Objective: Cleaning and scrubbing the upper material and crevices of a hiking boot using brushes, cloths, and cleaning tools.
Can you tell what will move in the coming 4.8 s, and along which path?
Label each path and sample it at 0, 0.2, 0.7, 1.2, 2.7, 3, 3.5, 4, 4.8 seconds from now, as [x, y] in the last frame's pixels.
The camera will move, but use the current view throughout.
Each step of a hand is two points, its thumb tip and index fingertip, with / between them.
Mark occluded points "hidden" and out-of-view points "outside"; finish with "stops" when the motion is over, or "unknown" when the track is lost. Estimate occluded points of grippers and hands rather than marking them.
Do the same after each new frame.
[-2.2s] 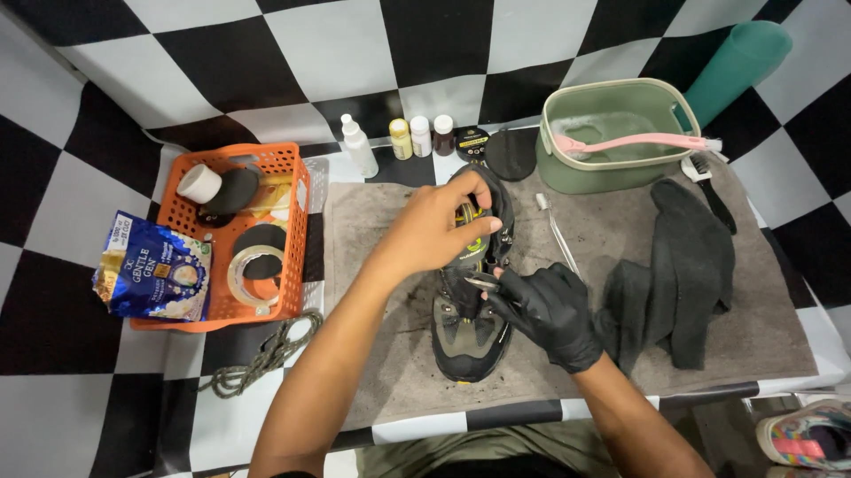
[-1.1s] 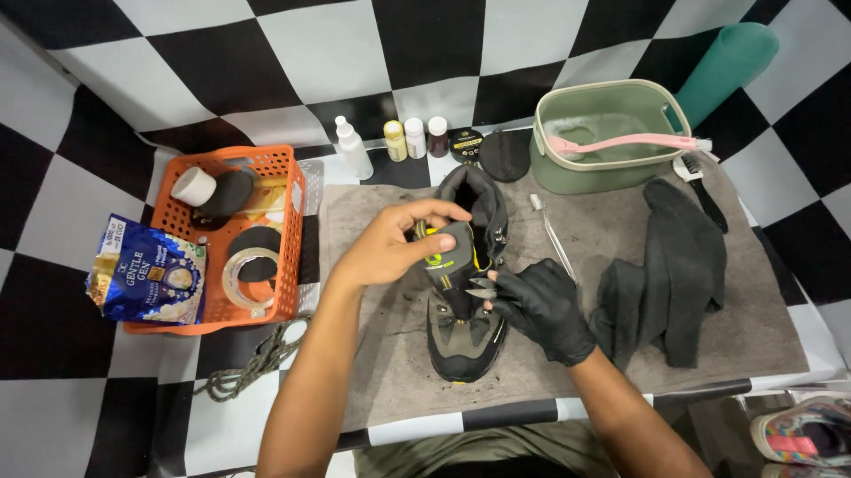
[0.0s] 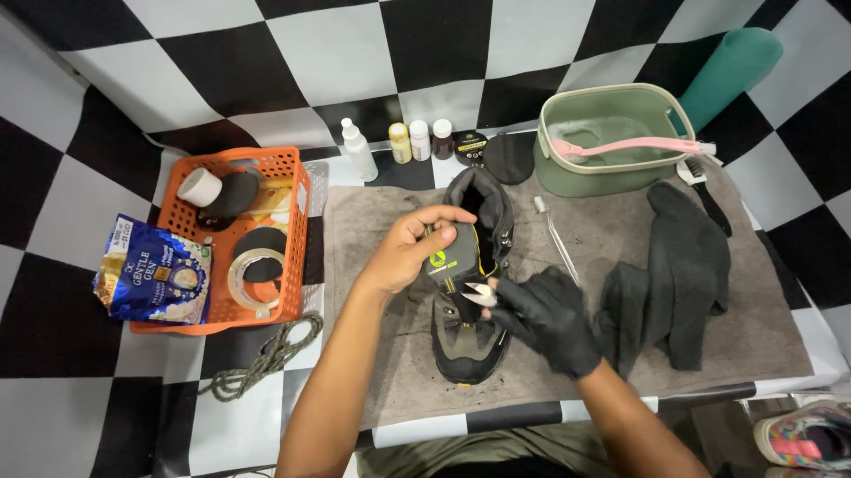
metal thread snips: [484, 295] [482, 307] [467, 307] [462, 303] [501, 292] [523, 284] [550, 287] [553, 257] [585, 261]
left hand: [457, 227]/[471, 213] [445, 230]/[455, 212] [425, 237]/[429, 229] [424, 239]/[427, 233] [427, 245]/[425, 222] [447, 273]/[442, 227] [475, 287]/[464, 259] [492, 286]/[482, 211] [443, 249]/[463, 224]
right hand: [488, 307]/[489, 276] [485, 320]/[494, 295] [468, 321]/[478, 295] [463, 315]/[475, 294] [498, 297]/[507, 284] [519, 300]/[521, 288] [554, 301]/[542, 285] [516, 274]/[529, 252] [546, 274]/[556, 260]

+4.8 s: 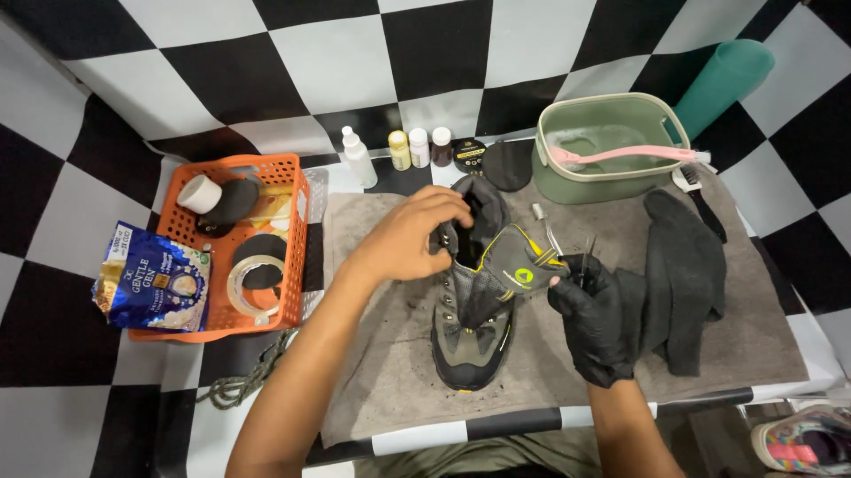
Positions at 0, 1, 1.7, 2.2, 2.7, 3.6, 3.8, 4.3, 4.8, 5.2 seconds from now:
grey and yellow hiking boot: [476, 284] [478, 313] [464, 286] [453, 309] [452, 309] [457, 262] [463, 257] [474, 255] [466, 258] [463, 265]
metal thread snips: [585, 266] [592, 216] [617, 250] [519, 317] [547, 303] [585, 286] [585, 282] [572, 279] [572, 300] [553, 309]
left hand: [445, 254]/[465, 229] [458, 290]/[450, 278] [460, 311]/[452, 306] [444, 331]/[415, 298] [447, 337]/[419, 297] [419, 218]/[403, 228] [424, 211]/[405, 231] [441, 229]/[417, 234] [456, 202]/[438, 223] [440, 247]/[418, 237]
right hand: [546, 278]/[557, 264] [560, 222]/[561, 204] [590, 252]/[575, 256] [502, 321]/[521, 329] [501, 346]/[511, 279] [563, 278]/[574, 271] [561, 260]/[574, 276] [554, 271]/[570, 297] [518, 290]/[564, 293] [493, 307]/[529, 285]

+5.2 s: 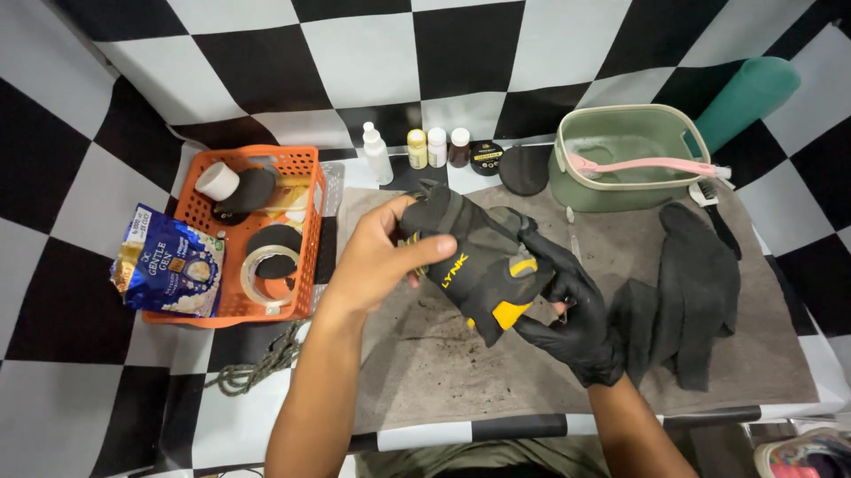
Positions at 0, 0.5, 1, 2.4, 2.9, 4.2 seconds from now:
grey and yellow hiking boot: [479, 263] [480, 273] [492, 264] [437, 164] [432, 162] [417, 183]
metal thread snips: [565, 312] hidden hidden hidden [566, 131] [581, 182]
left hand: [459, 244]/[436, 232] [450, 268]/[433, 232] [440, 291]/[435, 219] [455, 142]/[405, 91] [388, 111]/[366, 80] [355, 138]/[382, 116]
right hand: [504, 307]/[542, 287] [495, 337]/[521, 292] [491, 348]/[510, 297] [523, 174]/[501, 164] [572, 140]/[579, 134] [594, 184]/[587, 158]

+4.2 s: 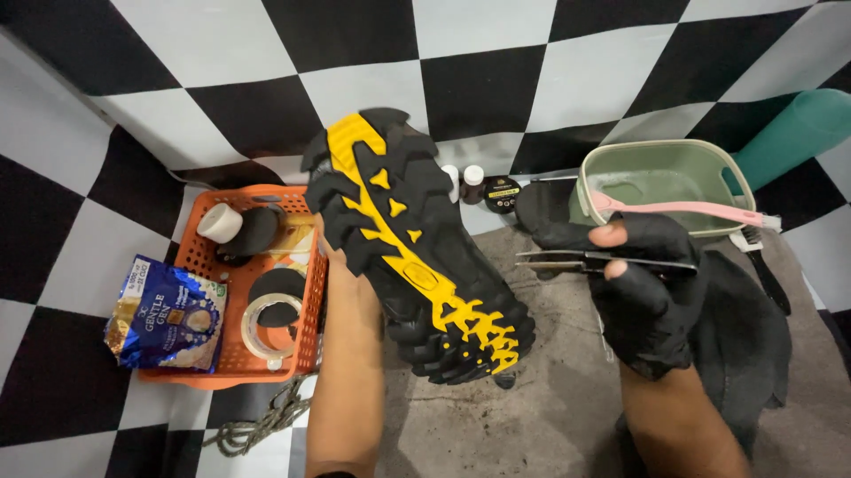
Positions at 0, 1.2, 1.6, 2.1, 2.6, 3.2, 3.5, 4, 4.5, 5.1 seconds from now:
grey and yellow hiking boot: [415, 250] [475, 278] [486, 280] [489, 283] [496, 292] [495, 289] [495, 290] [484, 292] [441, 293] [437, 297]
metal thread snips: [598, 262] [596, 330] [592, 305] [590, 317] [586, 322] [577, 300] [586, 295] [638, 263] [626, 252] [514, 225]
left hand: [345, 207]/[377, 176] [433, 210]/[454, 168] [447, 207]/[470, 180] [446, 220]/[470, 182] [458, 258]/[462, 199] [464, 254]/[458, 195] [466, 248]/[460, 190] [444, 250]/[457, 188] [392, 279]/[445, 207] [398, 281]/[451, 222]
right hand: [614, 267]/[606, 233] [594, 333]/[601, 322] [590, 311]/[585, 304] [586, 318]/[587, 313] [576, 337]/[591, 324] [568, 304]/[589, 295] [579, 302]/[605, 285] [590, 279]/[620, 255] [601, 252]/[623, 225] [499, 233]/[503, 240]

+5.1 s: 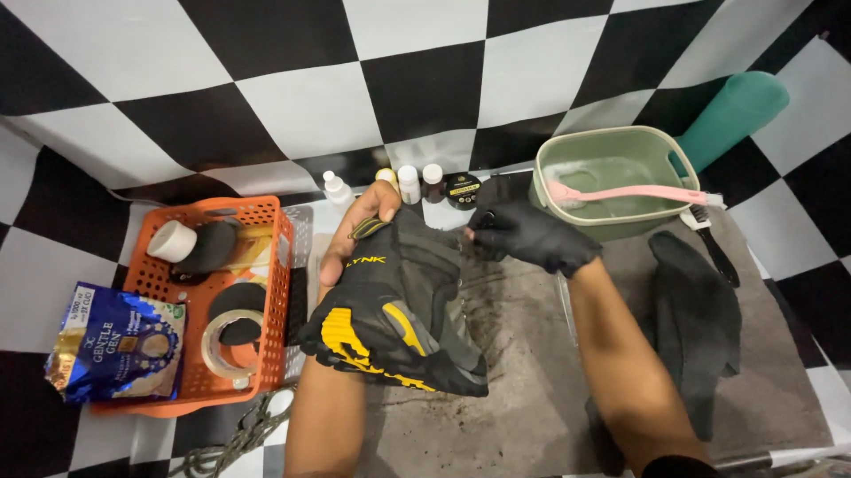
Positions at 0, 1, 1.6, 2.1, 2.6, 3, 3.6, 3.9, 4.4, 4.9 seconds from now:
grey and yellow hiking boot: [406, 303] [436, 295] [426, 319] [394, 331] [419, 361] [443, 329] [447, 335] [441, 338] [420, 363] [433, 340]
metal thread snips: [481, 223] [591, 248] [565, 332] [590, 298] [666, 283] [604, 285] [543, 267] [554, 246] [521, 267] [523, 243]
left hand: [363, 290]/[416, 226] [390, 274]/[424, 207] [371, 300]/[419, 230] [329, 302]/[402, 241] [390, 301]/[387, 277] [427, 252]/[432, 241] [430, 244]/[444, 247] [415, 254]/[431, 263] [394, 290]/[412, 291] [403, 265]/[422, 268]
right hand: [467, 232]/[472, 239] [609, 239]/[588, 227] [546, 341]/[570, 323] [579, 290]/[602, 283] [663, 274]/[687, 271] [591, 277]/[612, 262] [531, 258]/[551, 243] [533, 237]/[553, 226] [508, 271]/[527, 256] [531, 227]/[531, 210]

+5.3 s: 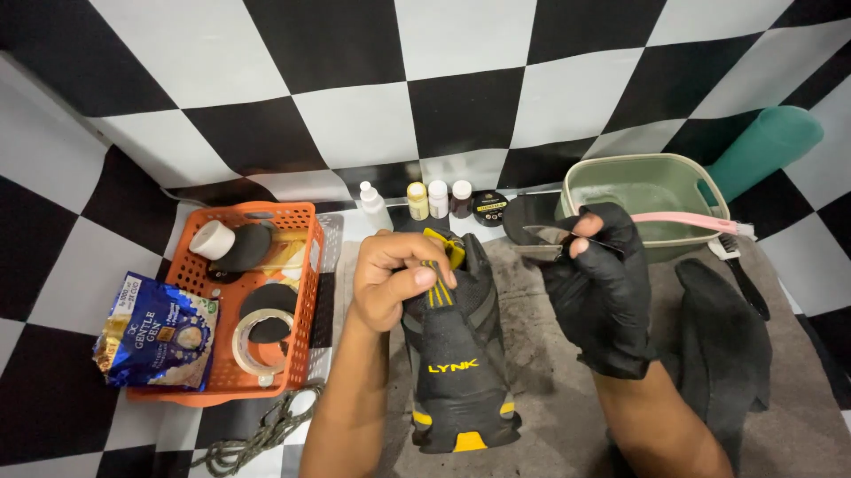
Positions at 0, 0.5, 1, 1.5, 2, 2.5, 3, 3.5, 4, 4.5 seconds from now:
grey and yellow hiking boot: [459, 348] [432, 357] [431, 354] [430, 359] [428, 370] [425, 367] [423, 366] [420, 364] [435, 364] [426, 361]
metal thread snips: [558, 244] [524, 278] [533, 246] [516, 264] [517, 299] [496, 298] [484, 289] [529, 278] [522, 293] [528, 278]
left hand: [437, 275]/[453, 280] [364, 251]/[388, 268] [350, 237]/[371, 251] [363, 252]/[386, 268] [398, 296]/[418, 307] [387, 294]/[411, 306] [381, 290]/[405, 301] [381, 282]/[404, 297] [420, 286]/[443, 297] [400, 280]/[421, 292]
right hand: [572, 242]/[580, 230] [537, 270]/[546, 255] [530, 255]/[556, 244] [536, 263]/[522, 247] [506, 312]/[501, 276] [495, 306]/[494, 283] [486, 293]/[489, 273] [508, 291]/[511, 238] [490, 284]/[487, 276] [538, 275]/[522, 275]

